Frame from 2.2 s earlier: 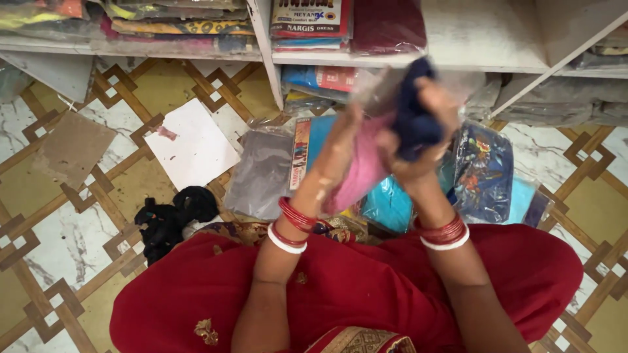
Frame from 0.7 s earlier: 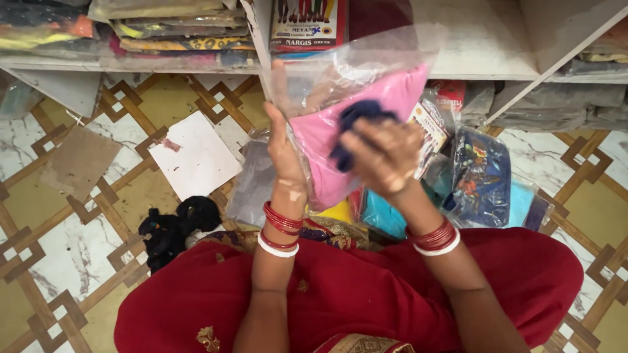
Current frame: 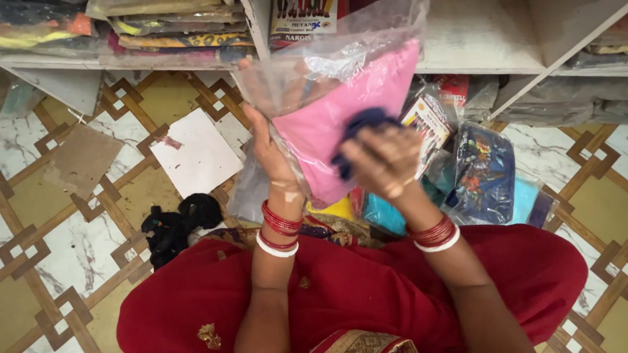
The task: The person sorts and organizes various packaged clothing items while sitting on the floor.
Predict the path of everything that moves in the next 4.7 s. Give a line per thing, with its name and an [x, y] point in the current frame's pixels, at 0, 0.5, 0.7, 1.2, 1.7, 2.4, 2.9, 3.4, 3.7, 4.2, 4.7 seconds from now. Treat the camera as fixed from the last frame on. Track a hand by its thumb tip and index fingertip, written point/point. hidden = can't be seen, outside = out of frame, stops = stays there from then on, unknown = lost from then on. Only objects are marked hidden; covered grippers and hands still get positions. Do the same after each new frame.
clear bag of pink and coral garments: [336, 106] [322, 102] [314, 95] [317, 100] [312, 94] [343, 126] [285, 107] [277, 98] [314, 74] [313, 71] [256, 70]
navy blue wiping cloth: [363, 135] [383, 124] [326, 172] [353, 145] [321, 187] [400, 146] [362, 142] [327, 195] [368, 170] [362, 172] [343, 171]
left hand: [244, 107]/[257, 64] [222, 109]/[237, 65] [224, 113]/[257, 72] [225, 112]/[249, 73] [223, 115]/[253, 73] [258, 107]/[281, 67] [186, 124]/[200, 73] [182, 116]/[209, 75] [277, 136]/[291, 143] [302, 112]/[315, 92] [240, 126]/[247, 95]
right hand: [347, 157]/[350, 142] [370, 136]/[378, 110] [289, 195]/[298, 192] [344, 154]/[351, 133] [299, 200]/[300, 204] [418, 131]/[441, 87] [387, 113]/[382, 100] [351, 133]/[335, 139] [414, 111]/[392, 98] [411, 122]/[390, 104] [351, 136]/[349, 128]

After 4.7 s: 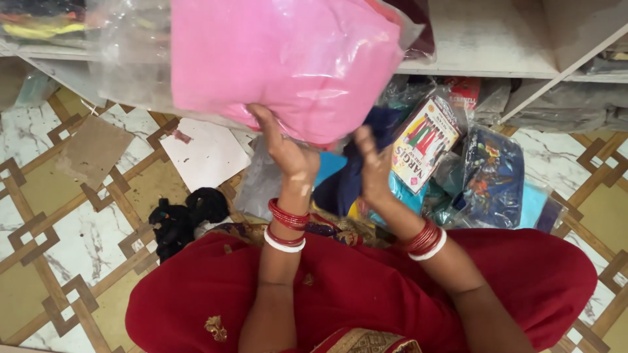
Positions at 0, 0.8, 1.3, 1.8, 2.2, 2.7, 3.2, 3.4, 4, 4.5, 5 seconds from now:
clear bag of pink and coral garments: [270, 61] [355, 60] [323, 70] [319, 72] [318, 65] [346, 75] [340, 85] [342, 79] [317, 60] [413, 67] [412, 79]
navy blue wiping cloth: [353, 167] [361, 146] [401, 122] [432, 119] [373, 162] [374, 175] [452, 129] [428, 144] [458, 117] [369, 171] [431, 143]
left hand: [252, 117]/[259, 86] [328, 122]/[360, 115] [292, 111]/[310, 84] [274, 114]/[291, 81] [276, 118]/[294, 88] [304, 106]/[298, 78] [282, 119]/[311, 84] [286, 121]/[306, 71] [294, 100]/[296, 100] [350, 122]/[365, 100] [360, 124]/[364, 94]
right hand: [363, 132]/[360, 123] [346, 183]/[333, 145] [389, 144]/[398, 109] [404, 152]/[438, 95] [384, 157]/[380, 144] [390, 153]/[391, 146] [417, 124]/[435, 122] [410, 132]/[413, 136] [438, 105]/[503, 84] [342, 155]/[345, 128] [430, 144]/[502, 99]

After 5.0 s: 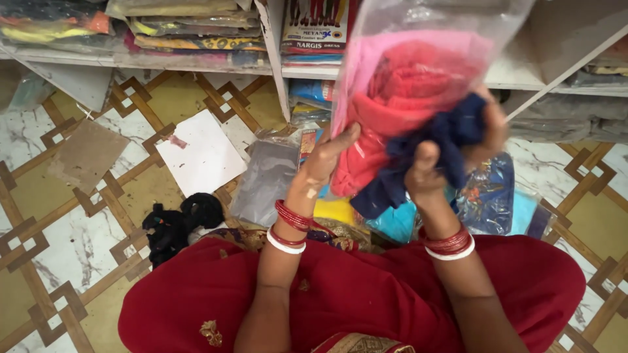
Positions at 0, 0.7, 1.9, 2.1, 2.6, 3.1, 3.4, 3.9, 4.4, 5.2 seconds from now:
clear bag of pink and coral garments: [407, 88] [414, 106] [387, 131] [375, 100] [376, 106] [267, 73] [287, 76] [415, 116] [433, 130] [408, 108]
navy blue wiping cloth: [427, 149] [413, 160] [436, 164] [425, 173] [428, 166] [381, 150] [358, 209] [497, 188] [499, 191] [476, 171]
left hand: [358, 131]/[362, 102] [357, 139]/[368, 130] [349, 140]/[357, 115] [326, 118]/[339, 87] [329, 124]/[345, 90] [230, 130]/[235, 92] [256, 144]/[245, 115] [287, 109]/[311, 85] [356, 127]/[348, 120] [353, 124]/[362, 119]
right hand: [425, 150]/[493, 108] [404, 144]/[453, 139] [458, 104]/[478, 79] [462, 107]/[475, 78] [452, 109]/[470, 79] [397, 118]/[409, 94] [396, 153]/[375, 119] [488, 138]/[495, 144] [494, 126]/[491, 125] [538, 94]/[525, 80]

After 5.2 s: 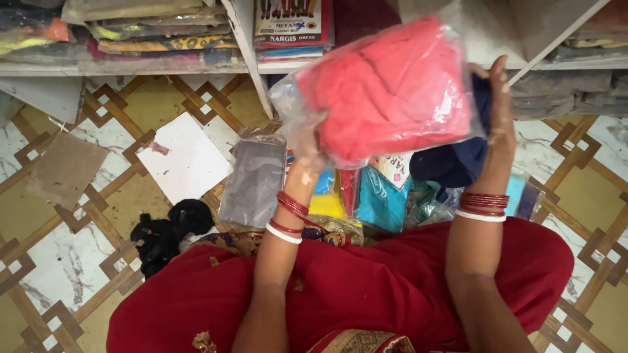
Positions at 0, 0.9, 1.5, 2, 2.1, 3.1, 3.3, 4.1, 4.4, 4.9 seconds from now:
clear bag of pink and coral garments: [385, 93] [372, 94] [295, 97] [357, 80] [375, 80] [416, 98] [379, 118] [359, 140] [357, 135] [355, 141]
navy blue wiping cloth: [456, 152] [460, 144] [413, 159] [392, 160] [407, 155] [460, 151] [462, 139] [406, 149] [401, 152] [407, 154]
left hand: [330, 114]/[340, 109] [326, 119]/[329, 110] [257, 106]/[292, 80] [323, 120]/[328, 114] [329, 120]/[336, 113] [373, 127]/[374, 114] [349, 126]/[348, 127] [333, 144]/[326, 118] [331, 113]/[333, 115] [313, 104]/[310, 86]
right hand: [508, 69]/[498, 57] [438, 107]/[448, 65] [383, 121]/[375, 133] [403, 88]/[392, 84] [415, 89]/[408, 83] [507, 92]/[495, 67] [479, 73]/[466, 77] [393, 95]/[404, 104] [408, 86]/[411, 102] [414, 97]/[401, 86]

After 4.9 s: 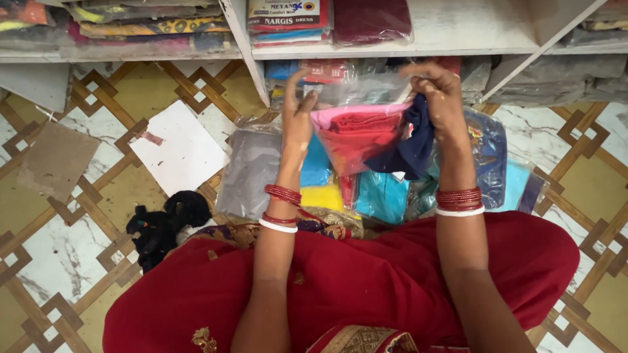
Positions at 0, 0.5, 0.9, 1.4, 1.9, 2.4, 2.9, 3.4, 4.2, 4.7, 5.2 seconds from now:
clear bag of pink and coral garments: [358, 129] [359, 136] [373, 132] [437, 63] [493, 46] [522, 9] [532, 2] [512, 7] stops
navy blue wiping cloth: [410, 143] [421, 148] [416, 146] [457, 137] [463, 153] [472, 120] [479, 75] [388, 135] [379, 144] [408, 78] [392, 106]
sky blue Nargis garment packet: [313, 162] [313, 162] [313, 162] [313, 162] [313, 162] [313, 162] [313, 162] [313, 162] [308, 146] [318, 144] [376, 189]
left hand: [314, 90]/[311, 72] [317, 98]/[324, 90] [340, 120]/[335, 102] [344, 47]/[334, 43] [423, 17]/[427, 27] [445, 10]/[441, 20] [317, 72]/[319, 69] [292, 126]/[290, 125] [306, 127]/[304, 128] [329, 105]/[328, 100] [364, 131]/[366, 115]
right hand: [418, 84]/[405, 72] [391, 111]/[394, 103] [396, 96]/[407, 97] [483, 66]/[465, 69] [541, 122]/[483, 95] [519, 54]/[514, 51] [537, 12]/[507, 18] [398, 86]/[406, 75] [367, 143]/[373, 113] [408, 76]/[417, 53] [368, 133]/[366, 84]

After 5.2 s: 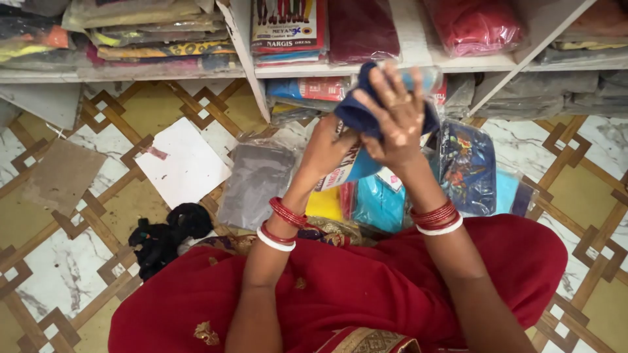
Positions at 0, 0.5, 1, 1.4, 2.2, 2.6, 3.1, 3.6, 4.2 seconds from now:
navy blue wiping cloth: [378, 106] [406, 106] [462, 82] [447, 93] [422, 112] [408, 130] [428, 112] [426, 100] [400, 105]
sky blue Nargis garment packet: [355, 159] [365, 131] [356, 115] [361, 113] [351, 112] [304, 74] [323, 77] [319, 76] [364, 93]
left hand: [355, 132]/[357, 118] [370, 143]/[367, 120] [324, 119]/[320, 80] [331, 114]/[337, 105] [315, 105]/[319, 94] [258, 84]/[258, 70] [275, 94]/[303, 71] [284, 89]/[293, 71] [346, 108]/[354, 88]
right hand: [357, 130]/[354, 87] [411, 115]/[450, 58] [465, 62]/[458, 76] [492, 76]/[476, 65] [404, 95]/[411, 99] [392, 118]/[399, 114] [432, 72]/[438, 61] [444, 73]/[470, 50] [384, 97]/[408, 85]

